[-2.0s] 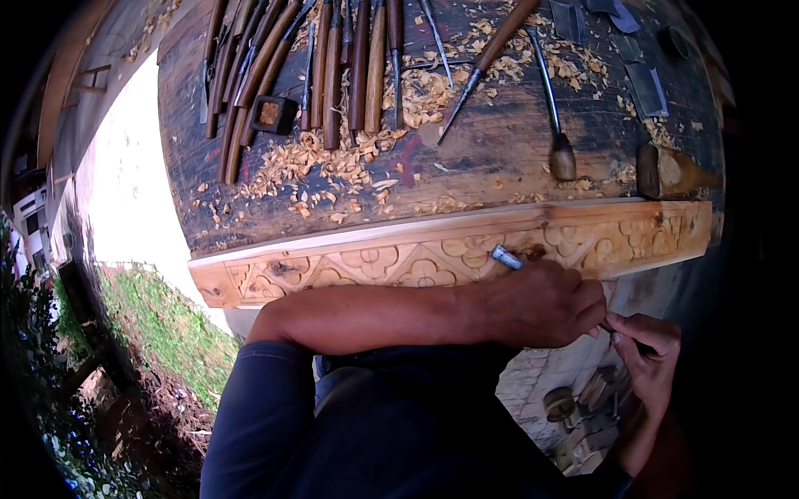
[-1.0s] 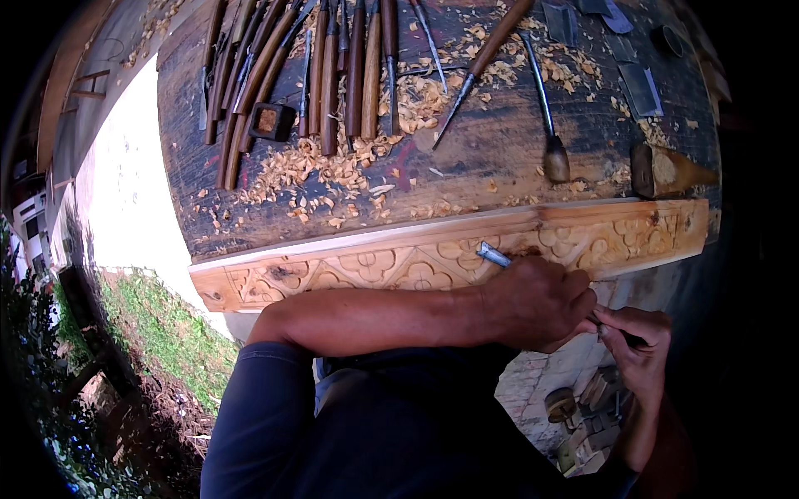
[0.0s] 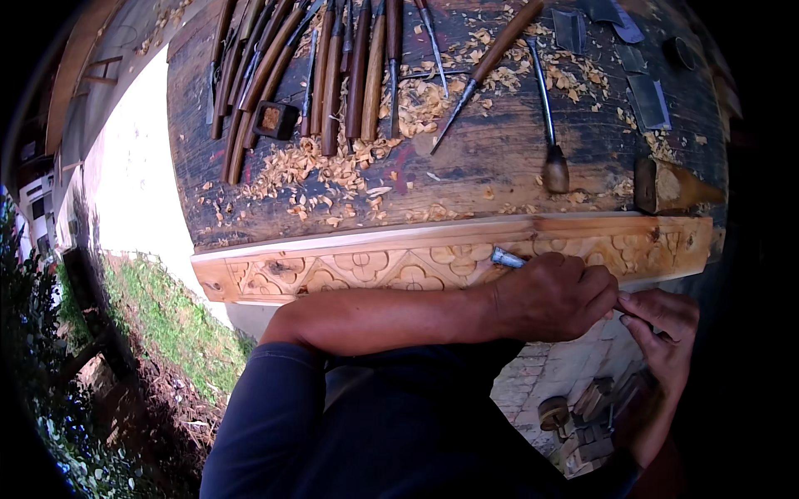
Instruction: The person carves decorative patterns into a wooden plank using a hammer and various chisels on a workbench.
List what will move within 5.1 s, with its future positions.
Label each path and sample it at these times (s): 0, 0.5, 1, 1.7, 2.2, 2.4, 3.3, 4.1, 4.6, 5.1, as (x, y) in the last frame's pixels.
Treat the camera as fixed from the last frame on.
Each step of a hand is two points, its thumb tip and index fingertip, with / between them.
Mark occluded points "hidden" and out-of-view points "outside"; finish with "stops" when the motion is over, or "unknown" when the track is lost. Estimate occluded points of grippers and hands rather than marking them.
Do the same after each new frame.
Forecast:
wood-handled carving gouge: (581, 289) (581, 287) (581, 288) (579, 277) (575, 275) (573, 272) (578, 298) (580, 293) (578, 290) (570, 286)
left hand: (588, 302)/(596, 283) (589, 301)/(596, 281) (588, 301)/(597, 281) (602, 294)/(628, 257) (597, 289)/(624, 252) (595, 286)/(620, 248) (595, 317)/(621, 295) (599, 311)/(623, 288) (594, 302)/(618, 277) (592, 299)/(613, 270)
right hand: (622, 322)/(624, 293) (623, 318)/(625, 292) (625, 317)/(625, 292) (627, 302)/(628, 283) (623, 299)/(625, 280) (620, 294)/(622, 277) (616, 332)/(623, 314) (622, 327)/(624, 313) (617, 321)/(621, 307) (611, 319)/(614, 303)

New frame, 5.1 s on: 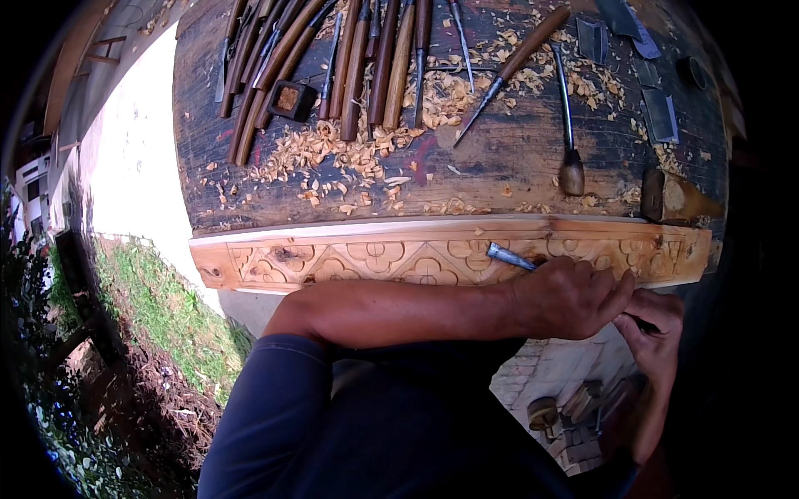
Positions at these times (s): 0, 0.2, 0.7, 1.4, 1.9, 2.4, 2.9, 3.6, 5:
wood-handled carving gouge: (576, 287) (584, 289) (585, 294) (586, 289) (578, 280) (588, 287) (589, 272) (594, 279) (590, 257)
left hand: (597, 300)/(619, 273) (602, 304)/(625, 281) (599, 305)/(623, 284) (597, 301)/(619, 277) (595, 295)/(614, 267) (600, 304)/(624, 278) (603, 288)/(626, 257) (608, 297)/(636, 271) (613, 278)/(633, 238)
right hand: (613, 321)/(617, 306) (619, 327)/(626, 308) (622, 330)/(627, 309) (624, 320)/(627, 302) (618, 309)/(623, 291) (626, 322)/(631, 304) (632, 300)/(632, 280) (639, 309)/(636, 288) (638, 273)/(634, 256)

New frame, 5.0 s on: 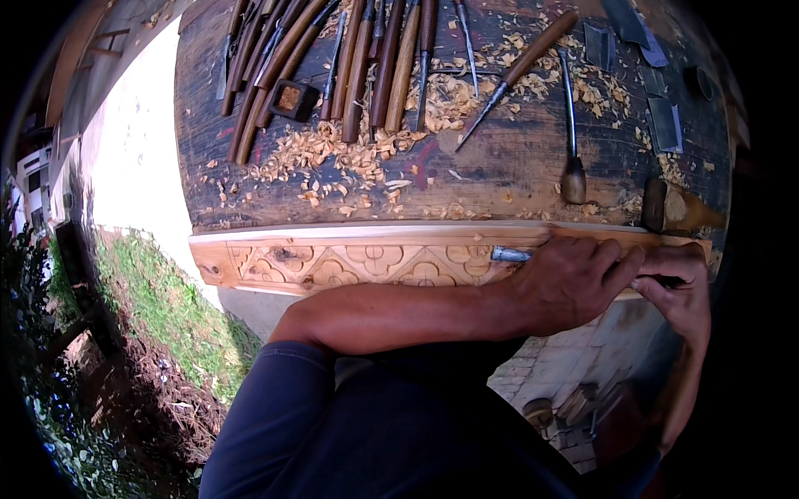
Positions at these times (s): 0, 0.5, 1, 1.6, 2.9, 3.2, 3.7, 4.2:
wood-handled carving gouge: (589, 264) (588, 261) (592, 301) (590, 298) (583, 287) (581, 280) (586, 325) (588, 370)
left hand: (611, 286)/(633, 248) (609, 279)/(634, 243) (608, 326)/(638, 310) (602, 322)/(631, 302) (605, 304)/(633, 276) (605, 300)/(632, 273) (586, 346)/(587, 335) (581, 399)/(587, 382)
right hand: (636, 283)/(633, 266) (634, 283)/(632, 262) (628, 336)/(635, 320) (626, 336)/(632, 320) (625, 313)/(631, 298) (621, 305)/(628, 292) (597, 363)/(604, 352) (591, 458)/(625, 410)

